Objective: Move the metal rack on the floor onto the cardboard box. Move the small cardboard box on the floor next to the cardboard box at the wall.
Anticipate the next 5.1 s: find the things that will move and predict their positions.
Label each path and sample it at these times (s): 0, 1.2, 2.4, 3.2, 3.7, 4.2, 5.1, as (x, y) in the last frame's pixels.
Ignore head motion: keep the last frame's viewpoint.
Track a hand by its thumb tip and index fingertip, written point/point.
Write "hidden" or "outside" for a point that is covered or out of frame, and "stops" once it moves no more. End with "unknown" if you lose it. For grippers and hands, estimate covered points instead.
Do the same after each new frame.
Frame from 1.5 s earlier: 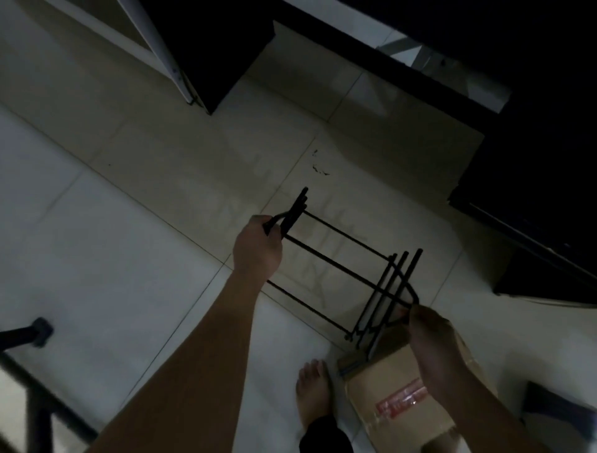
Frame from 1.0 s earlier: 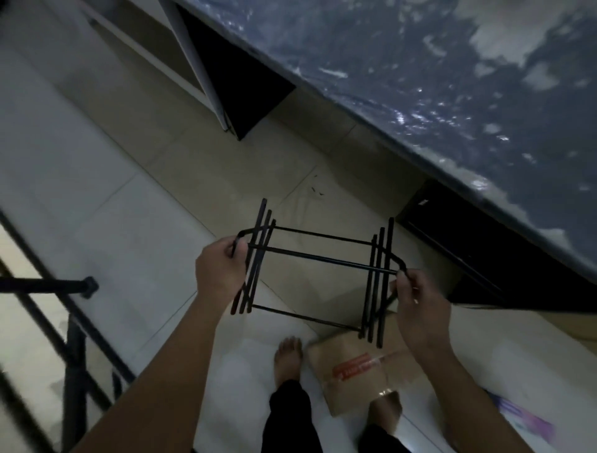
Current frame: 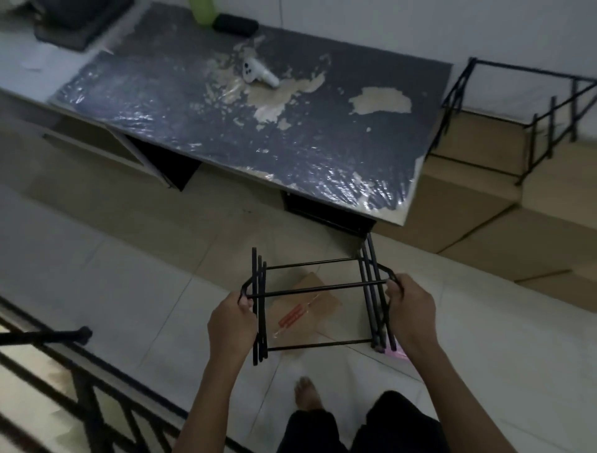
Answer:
black metal rack: (317, 302) outside outside outside outside stops
left hand: (238, 297)/(250, 303) outside outside outside outside (584, 367)/(538, 340) (339, 395)/(315, 383)
right hand: (396, 284)/(391, 296) outside outside outside outside outside (395, 328)/(397, 327)

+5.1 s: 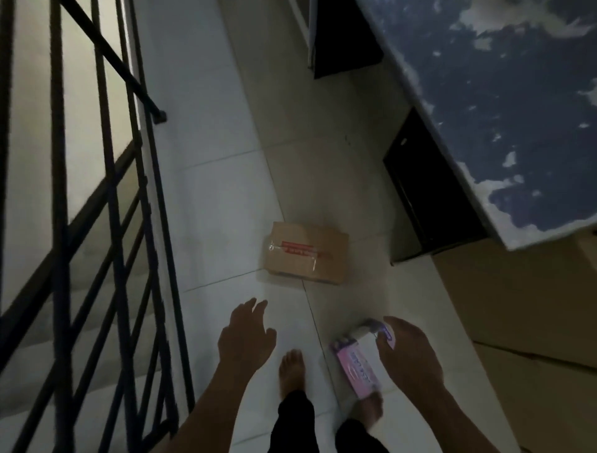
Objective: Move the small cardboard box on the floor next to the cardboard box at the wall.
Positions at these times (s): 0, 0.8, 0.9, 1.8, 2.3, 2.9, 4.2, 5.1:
small cardboard box with red fragile tape: (306, 252) (306, 252) (309, 250) (344, 306) outside outside outside outside
left hand: (271, 325)/(263, 295) (281, 267)/(265, 258) (285, 264)/(270, 260) (307, 268)/(281, 259) outside/(410, 402) outside outside outside
right hand: (380, 333)/(381, 337) (339, 273)/(351, 272) (338, 272)/(345, 272) (415, 306)/(418, 305) outside outside outside outside

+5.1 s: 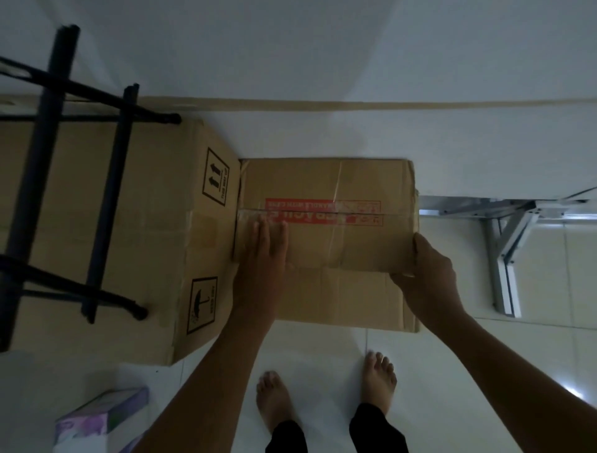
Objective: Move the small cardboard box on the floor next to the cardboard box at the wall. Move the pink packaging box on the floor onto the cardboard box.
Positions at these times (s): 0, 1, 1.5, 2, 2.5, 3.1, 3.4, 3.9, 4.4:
small cardboard box with red fragile tape: (326, 215) (336, 228) stops
left hand: (292, 262)/(280, 218) outside outside outside outside outside outside outside outside
right hand: (391, 271)/(408, 239) outside outside outside/(74, 428) (73, 448)/(77, 435) outside outside outside outside

